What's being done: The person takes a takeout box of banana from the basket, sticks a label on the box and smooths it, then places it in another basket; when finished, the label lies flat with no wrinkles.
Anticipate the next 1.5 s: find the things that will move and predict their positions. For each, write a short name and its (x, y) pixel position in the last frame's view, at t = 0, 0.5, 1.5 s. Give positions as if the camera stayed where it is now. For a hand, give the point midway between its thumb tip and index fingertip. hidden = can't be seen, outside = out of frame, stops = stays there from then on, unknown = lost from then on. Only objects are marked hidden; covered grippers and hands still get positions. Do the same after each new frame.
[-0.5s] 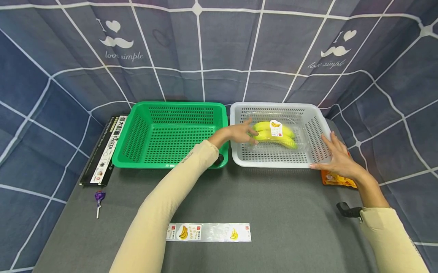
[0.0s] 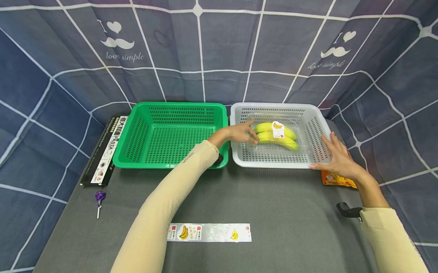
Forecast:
left hand: (257, 143) (260, 138) (230, 154)

